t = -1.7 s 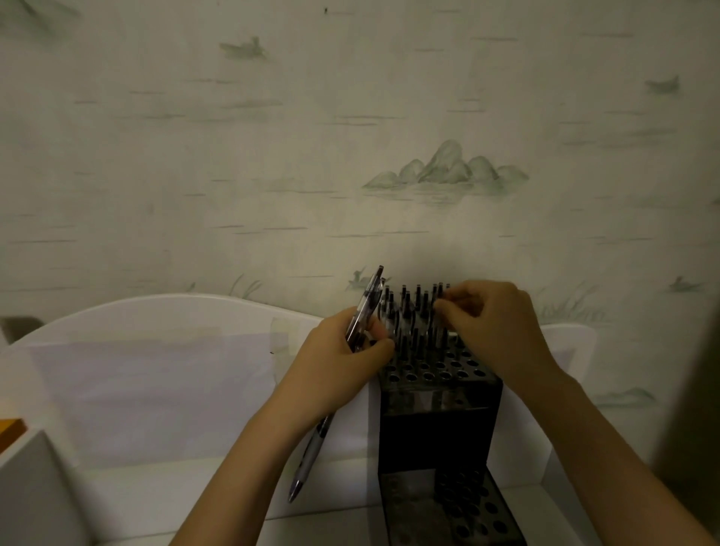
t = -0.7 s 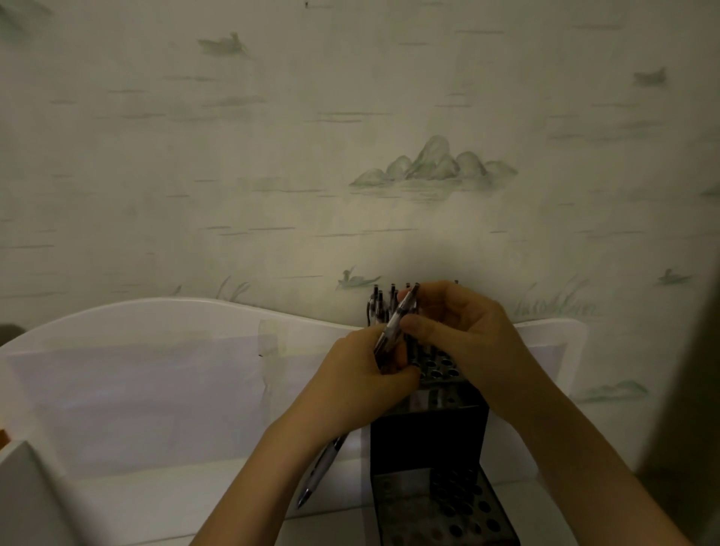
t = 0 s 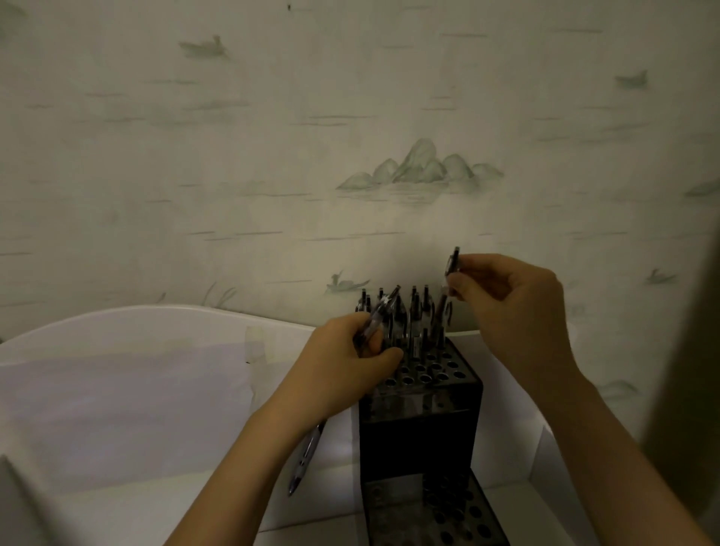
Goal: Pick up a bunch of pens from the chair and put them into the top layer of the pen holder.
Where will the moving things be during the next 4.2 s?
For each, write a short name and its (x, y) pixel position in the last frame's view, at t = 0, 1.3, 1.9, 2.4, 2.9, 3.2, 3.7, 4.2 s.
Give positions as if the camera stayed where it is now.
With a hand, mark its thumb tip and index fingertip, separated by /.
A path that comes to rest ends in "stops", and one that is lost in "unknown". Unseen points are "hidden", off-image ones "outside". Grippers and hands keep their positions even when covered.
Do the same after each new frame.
bunch of black pens: (354, 355) (355, 366) (362, 394) (316, 440) (312, 445) (314, 448) hidden hidden
black click pen: (443, 299) (429, 338) hidden hidden hidden hidden hidden hidden
black click pen: (369, 326) (371, 336) (395, 331) (463, 294) (447, 334) (449, 327) (444, 327) hidden
black click pen: hidden hidden hidden (314, 448) (311, 451) (313, 452) (343, 397) (368, 351)
left hand: (398, 348)/(368, 353) (400, 357)/(370, 364) (419, 361)/(393, 363) (390, 347)/(358, 358) (385, 351)/(355, 360) (393, 358)/(360, 355) (388, 405)/(359, 350) (377, 394)/(354, 367)
right hand: (450, 277)/(452, 258) (431, 319)/(435, 309) (414, 312)/(407, 308) (470, 271)/(470, 264) (446, 308)/(448, 306) (448, 313)/(457, 303) (352, 383)/(343, 368) (403, 312)/(397, 309)

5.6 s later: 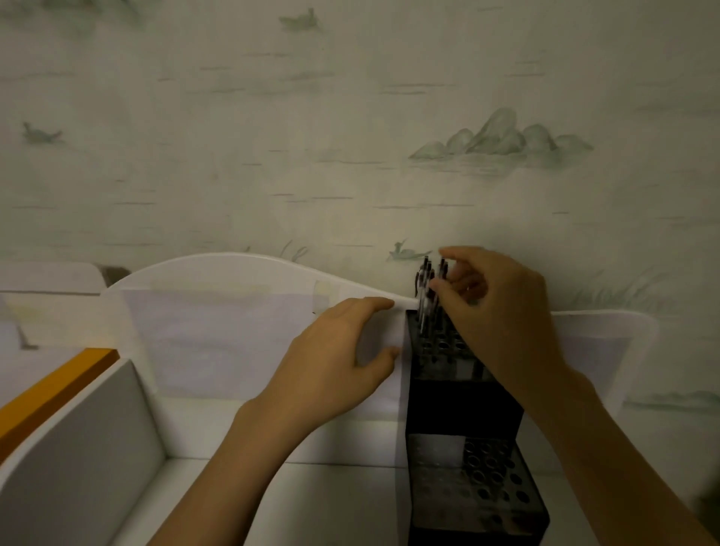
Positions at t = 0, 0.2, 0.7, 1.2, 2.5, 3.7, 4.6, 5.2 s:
black click pen: (433, 302) (424, 317) hidden hidden hidden hidden hidden hidden
left hand: (396, 344)/(392, 292) (370, 351)/(362, 295) (191, 480)/(176, 403) outside outside outside outside outside
right hand: (432, 279)/(440, 249) (388, 313)/(388, 270) (216, 468)/(210, 393) outside outside outside outside outside

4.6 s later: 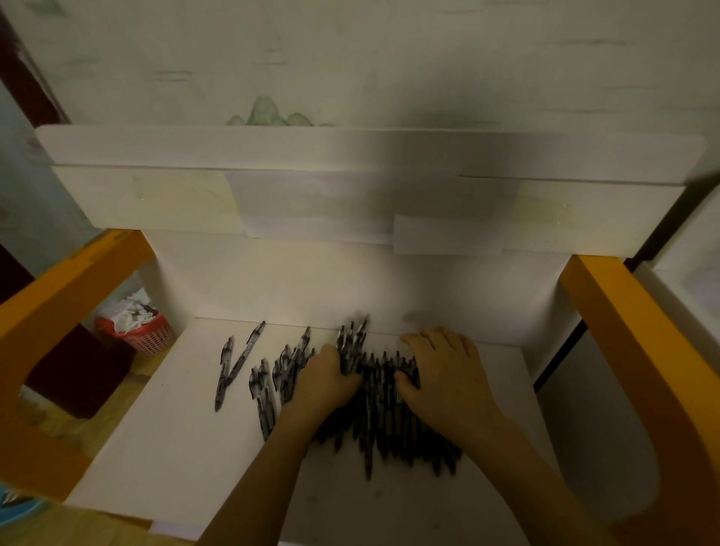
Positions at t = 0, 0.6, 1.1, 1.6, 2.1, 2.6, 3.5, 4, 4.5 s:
bunch of black pens: (341, 369) (336, 337) (415, 275) outside hidden outside outside outside outside
left hand: (357, 372)/(340, 365) (350, 342)/(349, 327) (445, 284)/(438, 273) outside unknown
right hand: (399, 371)/(407, 342) (394, 348)/(409, 300) (497, 303)/(536, 226) unknown

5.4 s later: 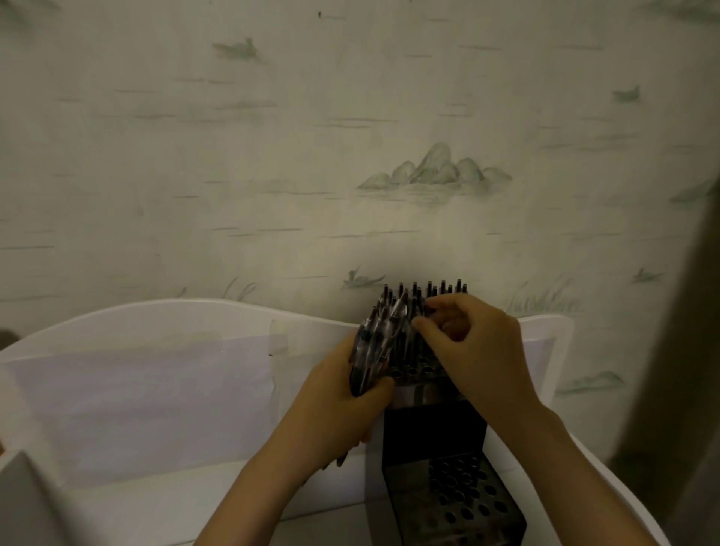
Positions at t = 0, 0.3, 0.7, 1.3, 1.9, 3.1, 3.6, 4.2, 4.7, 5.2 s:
bunch of black pens: (369, 367) (378, 366) (361, 362) (362, 362) (392, 370) (378, 364) (390, 368) (386, 362) (383, 356) (396, 359)
black click pen: hidden (399, 335) (457, 286) (426, 337) hidden hidden hidden hidden hidden hidden
black click pen: hidden hidden hidden hidden (403, 361) (438, 336) hidden hidden hidden hidden
black click pen: hidden hidden hidden hidden hidden hidden (409, 353) (484, 294) (457, 333) (461, 334)
left hand: (388, 373)/(398, 356) (399, 375)/(406, 359) (380, 361)/(381, 361) (383, 361)/(385, 359) (412, 370)/(421, 356) (408, 361)/(397, 359) (431, 365)/(425, 356) (430, 364)/(406, 362) (424, 358)/(401, 355) (437, 367)/(417, 360)
right hand: (420, 313)/(424, 303) (412, 325)/(408, 318) (480, 264)/(475, 262) (425, 320)/(424, 314) (417, 353)/(414, 338) (439, 305)/(443, 303) (432, 334)/(431, 326) (502, 281)/(500, 266) (464, 312)/(463, 300) (470, 320)/(469, 306)

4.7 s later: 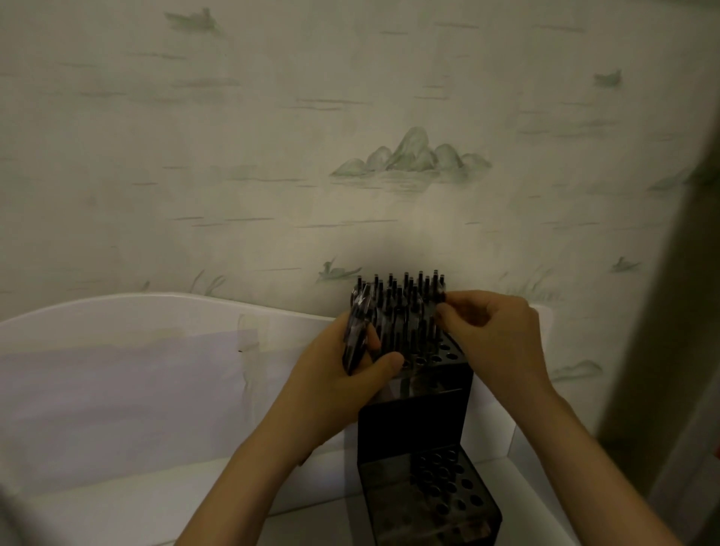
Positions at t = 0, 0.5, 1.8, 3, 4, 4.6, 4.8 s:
bunch of black pens: (354, 351) (368, 354) (347, 352) (325, 366) hidden hidden hidden
black click pen: hidden hidden hidden (360, 333) (379, 317) (365, 337) hidden
black click pen: hidden hidden hidden (322, 360) (305, 369) (329, 373) (348, 378)
left hand: (397, 353)/(374, 350) (410, 362)/(390, 355) (359, 350)/(377, 349) (337, 364)/(365, 339) (323, 359)/(338, 369) (348, 370)/(346, 389) (368, 375)/(378, 404)
right hand: (440, 304)/(440, 292) (445, 313)/(445, 298) (462, 296)/(459, 305) (380, 309)/(375, 303) (388, 286)/(393, 277) (375, 332)/(383, 307) (360, 379)/(356, 354)

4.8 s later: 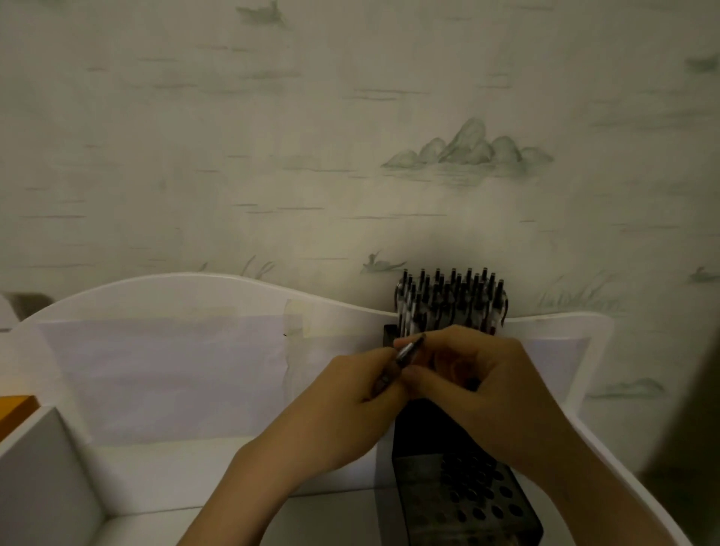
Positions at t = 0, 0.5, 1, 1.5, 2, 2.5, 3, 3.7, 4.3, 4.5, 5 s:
black click pen: (391, 369) (470, 300) (432, 338) (431, 349) hidden hidden hidden hidden hidden hidden hidden
left hand: (412, 369)/(421, 398) (397, 363)/(391, 318) (392, 382)/(391, 323) (378, 403)/(368, 341) outside/(156, 501) unknown
right hand: (404, 372)/(401, 346) (490, 282)/(489, 271) (439, 315)/(439, 308) (430, 345)/(441, 304) outside/(192, 486) unknown

